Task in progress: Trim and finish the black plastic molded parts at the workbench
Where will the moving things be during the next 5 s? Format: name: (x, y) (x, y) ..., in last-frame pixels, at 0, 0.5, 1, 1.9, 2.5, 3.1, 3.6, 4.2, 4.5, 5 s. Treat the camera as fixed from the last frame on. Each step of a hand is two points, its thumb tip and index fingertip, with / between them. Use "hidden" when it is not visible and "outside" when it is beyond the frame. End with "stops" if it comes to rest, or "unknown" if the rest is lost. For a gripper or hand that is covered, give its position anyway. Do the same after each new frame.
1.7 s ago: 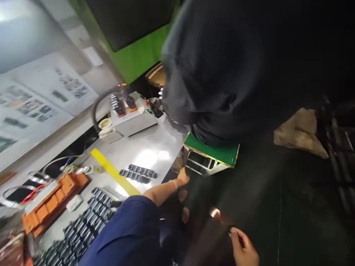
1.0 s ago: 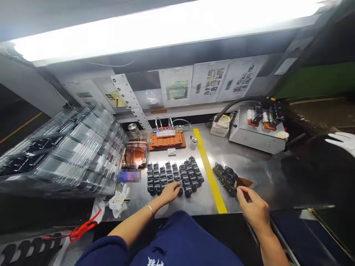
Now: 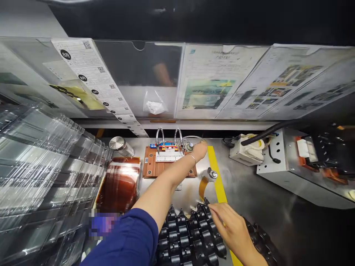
amber film strip: (203, 189) (184, 189) (178, 173) (171, 158) (170, 158) (170, 158) (170, 158) (170, 158) (170, 158) hidden
black plastic molded part: hidden hidden hidden hidden hidden hidden hidden (185, 188) (171, 167) (171, 164)
left hand: (202, 148)/(205, 146) (202, 149)/(204, 150) (170, 169)/(172, 175) (158, 159)/(154, 161) (158, 158)/(154, 160) (158, 157)/(153, 161) (149, 168)/(148, 172) (161, 190)/(159, 180) (167, 178)/(168, 172) (167, 166)/(168, 161)
right hand: (214, 211)/(207, 207) (198, 197)/(192, 198) (194, 172)/(193, 172) (183, 162)/(185, 164) (182, 160)/(185, 163) (182, 160)/(185, 163) (197, 182)/(199, 181) (194, 198)/(193, 188) (176, 178)/(171, 171) (199, 152)/(199, 149)

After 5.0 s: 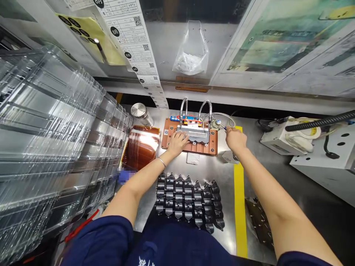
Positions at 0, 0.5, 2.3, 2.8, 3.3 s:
blue-handled valve lever: (229, 130) (232, 123) hidden hidden hidden
clear tray filled with black parts: (30, 92) (30, 92) (30, 92) (38, 120) (33, 115)
left hand: (189, 141)/(190, 136) (181, 140)/(174, 133) outside (32, 228)/outside (45, 222)/outside
right hand: (227, 131)/(227, 128) (206, 142)/(209, 134) (128, 228)/(134, 214) outside unknown

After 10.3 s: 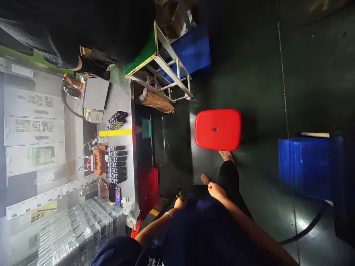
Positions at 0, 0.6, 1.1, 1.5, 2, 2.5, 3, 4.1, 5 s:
empty clear plastic tray: (55, 240) (55, 240) (55, 240) (55, 240) (55, 240) outside outside outside outside

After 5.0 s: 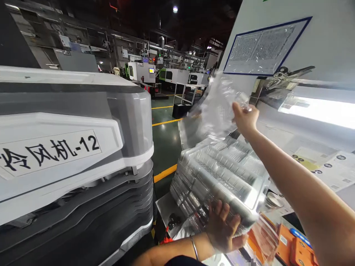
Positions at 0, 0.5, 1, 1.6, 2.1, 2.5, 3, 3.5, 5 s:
empty clear plastic tray: (216, 111) (248, 80) (224, 160) (229, 167) (245, 174) stops
left hand: (242, 238)/(240, 218) (242, 235)/(240, 217) (229, 213)/(231, 199) (233, 195)/(230, 192) outside (264, 261)/(261, 262) (261, 251)/(253, 245) (249, 249)/(243, 244) (260, 241)/(259, 246)
right hand: (238, 99)/(244, 107) (285, 130)/(282, 123) (254, 203)/(252, 204) (266, 247)/(265, 235) (267, 261)/(256, 249) (268, 255)/(262, 247) (260, 223)/(259, 220) (259, 254)/(251, 244) outside

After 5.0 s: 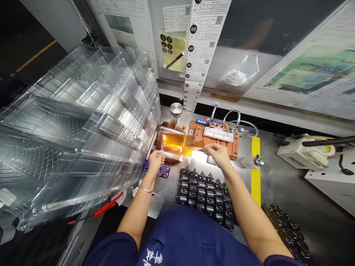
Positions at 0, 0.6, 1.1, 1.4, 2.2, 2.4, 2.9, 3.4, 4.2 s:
amber film strip: (186, 148) (261, 168) (276, 159) (277, 161) (232, 143) (226, 135) (225, 134) (226, 134) (226, 137)
blue-handled valve lever: (252, 132) (252, 132) (252, 132) (261, 128) (253, 137) stops
left hand: (164, 151)/(165, 154) (157, 152)/(156, 144) (251, 139)/(252, 138) (256, 134)/(256, 135) (212, 140)/(208, 142) (207, 134)/(204, 136) (206, 133)/(202, 134) (207, 133)/(203, 134) (211, 152)/(210, 150)
right hand: (203, 148)/(202, 151) (262, 175)/(257, 173) (260, 174)/(253, 172) (265, 178)/(258, 176) (241, 146)/(240, 147) (234, 143)/(234, 145) (232, 142)/(233, 144) (230, 141)/(233, 145) (240, 181)/(241, 174)

